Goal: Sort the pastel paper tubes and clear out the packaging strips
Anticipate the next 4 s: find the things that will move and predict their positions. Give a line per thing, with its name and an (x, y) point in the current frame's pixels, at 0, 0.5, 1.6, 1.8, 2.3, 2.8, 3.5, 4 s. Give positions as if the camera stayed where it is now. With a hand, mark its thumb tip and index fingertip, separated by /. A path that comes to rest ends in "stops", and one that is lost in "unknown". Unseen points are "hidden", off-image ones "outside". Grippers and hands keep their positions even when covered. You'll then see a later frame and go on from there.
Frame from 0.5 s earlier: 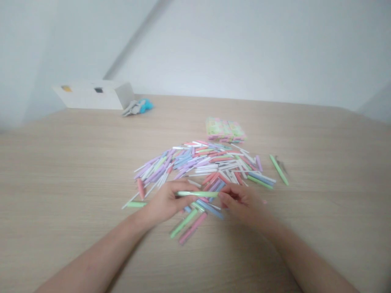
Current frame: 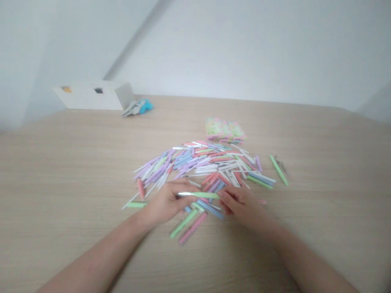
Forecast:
pastel green pen: (204, 195) (204, 194) (206, 192) (205, 192) (205, 189) (205, 189) (205, 187) (244, 166)
left hand: (198, 198)/(205, 193) (197, 197)/(203, 192) (192, 189)/(198, 188) (191, 188)/(196, 188) (187, 177)/(179, 195) (187, 178)/(180, 195) (192, 184)/(192, 181) (191, 183)/(189, 181)
right hand: (219, 192)/(227, 210) (220, 197)/(216, 198) (220, 194)/(221, 201) (220, 193)/(222, 200) (221, 190)/(221, 196) (220, 191)/(221, 196) (220, 196)/(219, 197) (248, 173)/(249, 176)

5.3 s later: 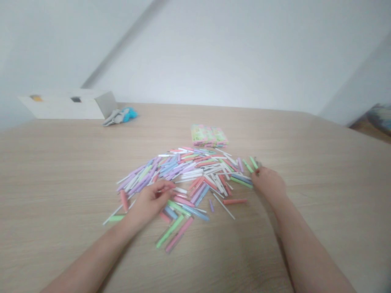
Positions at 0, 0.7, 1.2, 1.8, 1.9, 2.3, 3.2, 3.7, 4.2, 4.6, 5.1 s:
white pen barrel with silver clip: hidden hidden (211, 181) (194, 195) (190, 203) stops
left hand: (176, 191)/(176, 190) (175, 192)/(176, 191) (176, 192)/(177, 192) (186, 202)/(187, 188) (185, 202)/(188, 197) (180, 192)/(182, 196) stops
right hand: (255, 174)/(255, 176) (216, 184)/(222, 189) (217, 186)/(222, 191) (202, 202)/(204, 207) (198, 208)/(201, 214) (224, 178)/(222, 183) (228, 188)/(225, 187) (226, 197)/(228, 198) (217, 192)/(221, 197) stops

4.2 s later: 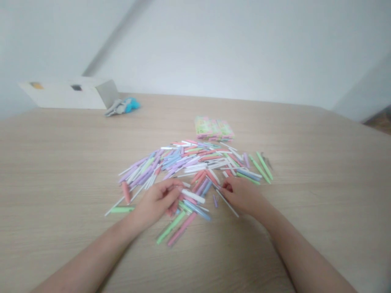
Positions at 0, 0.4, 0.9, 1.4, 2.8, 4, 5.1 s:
white pen barrel with silver clip: (192, 195) (192, 196) (192, 195) (192, 196) (177, 188) (177, 189) (172, 201)
left hand: (185, 188)/(186, 190) (185, 188)/(187, 190) (184, 188)/(186, 190) (184, 188)/(185, 190) (173, 176)/(175, 172) (172, 177)/(175, 172) (174, 179)/(175, 183)
right hand: (221, 188)/(225, 192) (220, 187)/(223, 189) (219, 187)/(222, 191) (233, 170)/(234, 177) (208, 182)/(202, 185) (225, 174)/(216, 177) (218, 175)/(220, 180)

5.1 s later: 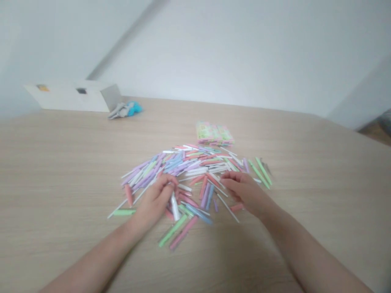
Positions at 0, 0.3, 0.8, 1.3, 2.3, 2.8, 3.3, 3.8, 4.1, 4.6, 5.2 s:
white pen barrel with silver clip: (174, 204) (171, 212) (180, 202) (175, 198) (176, 199) (177, 201) (177, 203) (178, 199) (173, 207) (175, 196) (178, 190)
small white pen tip: hidden (198, 194) (195, 197) (191, 194) (193, 196) (194, 199) (194, 203) (197, 204) (200, 205) (197, 213) (192, 204)
left hand: (177, 182)/(178, 187) (184, 188)/(186, 192) (193, 200)/(192, 205) (190, 197)/(190, 199) (191, 199)/(192, 198) (193, 203)/(192, 197) (194, 207)/(190, 204) (190, 201)/(190, 200) (182, 186)/(186, 186) (174, 176)/(175, 177) (174, 176)/(172, 176)
right hand: (220, 180)/(221, 185) (199, 188)/(205, 197) (198, 196)/(198, 198) (203, 189)/(203, 191) (204, 188)/(203, 193) (198, 197)/(197, 198) (195, 203)/(193, 203) (198, 196)/(196, 204) (197, 194)/(195, 201) (194, 205)/(187, 199) (194, 209)/(189, 204)

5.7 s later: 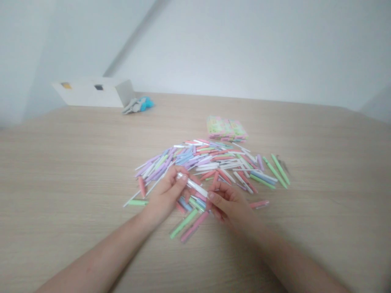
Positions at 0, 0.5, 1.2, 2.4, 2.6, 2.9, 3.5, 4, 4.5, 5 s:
white pen barrel with silver clip: (194, 186) (193, 183) (195, 184) (202, 186) (201, 183) (201, 183) (202, 184) (204, 187) stops
thin white pen refill: hidden hidden hidden hidden hidden hidden (231, 193) (227, 194) (231, 176) (222, 181)
left hand: (189, 176)/(189, 176) (189, 175)/(188, 175) (192, 179)/(191, 176) (201, 187)/(200, 193) (200, 186)/(199, 192) (198, 185)/(200, 191) (199, 185)/(199, 192) (202, 189)/(202, 195) stops
right hand: (208, 193)/(210, 196) (212, 194)/(209, 190) (210, 192)/(209, 190) (243, 167)/(238, 166) (244, 169)/(239, 170) (240, 169)/(238, 170) (226, 178)/(225, 172) (234, 171)/(230, 172) (249, 165)/(247, 169) (237, 172)/(235, 174)

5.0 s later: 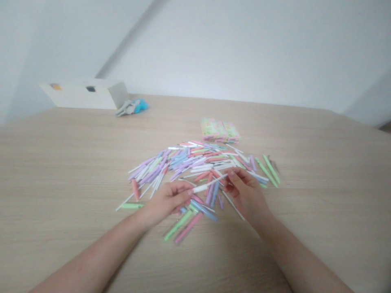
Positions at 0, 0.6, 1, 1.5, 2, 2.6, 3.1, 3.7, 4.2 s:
white pen barrel with silver clip: (198, 189) (197, 189) (197, 189) (192, 182) (180, 167) (180, 166) (186, 174) (191, 185) (191, 185)
thin white pen refill: (214, 181) (210, 184) (210, 184) (203, 176) (189, 158) (188, 158) (198, 168) (203, 181) (203, 182)
white tapered pen barrel: (188, 181) (188, 181) (188, 181) (188, 181) (188, 181) (187, 182) (211, 179) (237, 176) (239, 175)
left hand: (196, 193)/(196, 196) (196, 194)/(196, 196) (196, 193)/(195, 197) (190, 185)/(191, 191) (178, 172)/(178, 180) (178, 171)/(177, 180) (184, 179)/(183, 183) (189, 189)/(190, 191) (189, 189)/(191, 190)
right hand: (229, 172)/(227, 174) (220, 177)/(221, 182) (220, 176)/(218, 180) (242, 164)/(238, 168) (206, 183)/(201, 186) (189, 182)/(194, 185) (211, 181)/(211, 187) (230, 177)/(232, 177) (235, 176)/(238, 174)

